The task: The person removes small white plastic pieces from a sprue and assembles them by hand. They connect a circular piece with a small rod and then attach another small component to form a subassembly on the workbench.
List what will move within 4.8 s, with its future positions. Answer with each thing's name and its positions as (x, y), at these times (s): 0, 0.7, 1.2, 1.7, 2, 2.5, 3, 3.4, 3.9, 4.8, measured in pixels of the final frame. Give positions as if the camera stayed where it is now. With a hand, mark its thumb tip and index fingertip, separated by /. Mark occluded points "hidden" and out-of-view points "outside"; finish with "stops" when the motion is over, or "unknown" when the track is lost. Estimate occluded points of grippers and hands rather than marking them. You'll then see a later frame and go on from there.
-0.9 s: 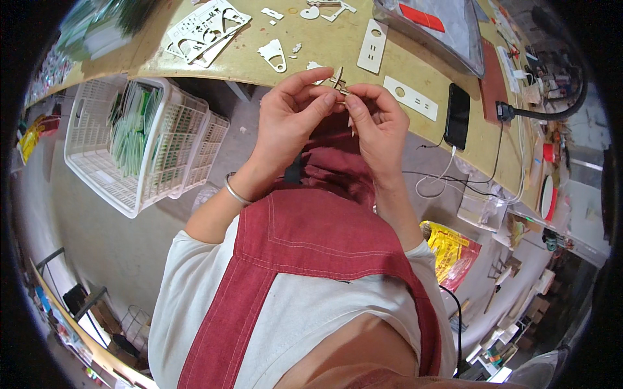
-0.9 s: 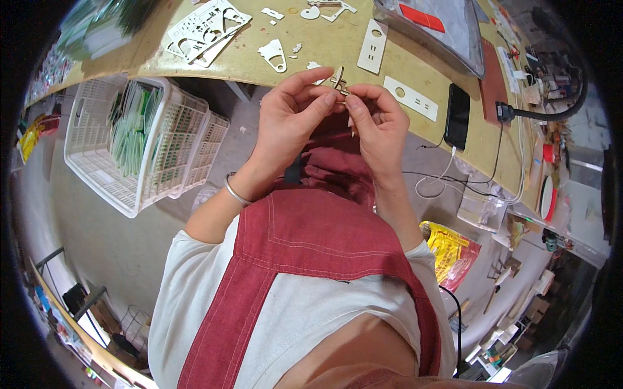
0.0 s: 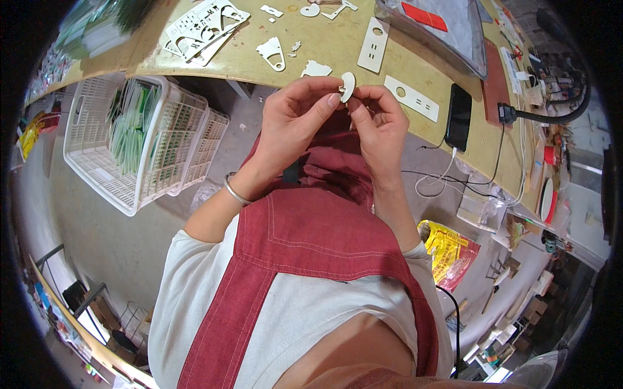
round disc with square hole: (348, 87) (341, 90) (342, 90) (345, 91) (352, 91) (365, 89) (354, 91) (350, 96) (345, 98) (303, 51)
small forked connector pin: (341, 89) (336, 93) (336, 93) (337, 92) (338, 89) (328, 75) (318, 62) stops
small forked connector pin: hidden (343, 98) (345, 97) (349, 97) (354, 97) (362, 97) (350, 98) (347, 101) (347, 104) (404, 93)
left hand: (336, 99)/(339, 85) (330, 96)/(335, 90) (329, 94)/(334, 88) (329, 94)/(333, 87) (327, 90)/(331, 84) (305, 61)/(307, 55) (348, 108)/(359, 74) (347, 113)/(361, 86) (341, 116)/(354, 86) (302, 64)/(314, 41)
right hand: (350, 103)/(353, 93) (344, 104)/(348, 97) (346, 103)/(348, 99) (349, 103)/(350, 100) (352, 104)/(351, 100) (372, 99)/(366, 97) (356, 104)/(357, 102) (351, 109)/(355, 108) (347, 112)/(352, 110) (404, 99)/(402, 98)

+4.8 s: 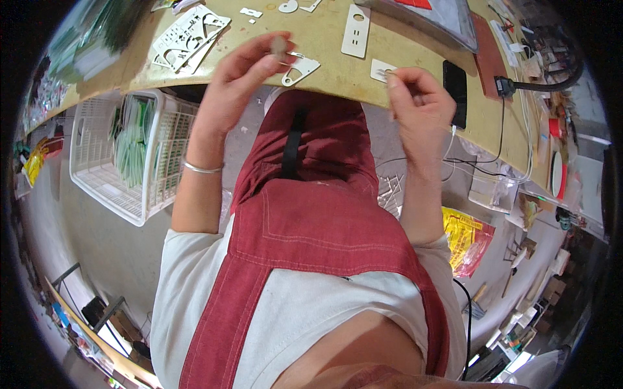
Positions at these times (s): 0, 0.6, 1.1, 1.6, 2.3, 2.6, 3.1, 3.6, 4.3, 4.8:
round disc with square hole: (278, 47) (320, 67) (327, 74) (330, 80) (331, 80) (334, 82) (347, 66) (344, 62) (382, 80) (396, 106)
small forked connector pin: (386, 73) (360, 75) (339, 82) (335, 85) (335, 85) (338, 88) (349, 75) hidden hidden hidden
left hand: (279, 59)/(289, 36) (304, 67)/(334, 58) (312, 75)/(339, 57) (319, 87)/(340, 60) (324, 94)/(341, 62) (328, 101)/(342, 66) (340, 83)/(344, 51) (329, 79)/(331, 61) (364, 90)/(370, 75) (375, 117)/(385, 106)
right hand: (388, 79)/(386, 79) (367, 79)/(365, 79) (347, 87)/(348, 86) (342, 93)/(345, 92) (342, 93)/(343, 91) (343, 95)/(345, 93) (353, 86)/(360, 85) (349, 87)/(357, 90) (379, 107)/(387, 107) (399, 126)/(401, 122)

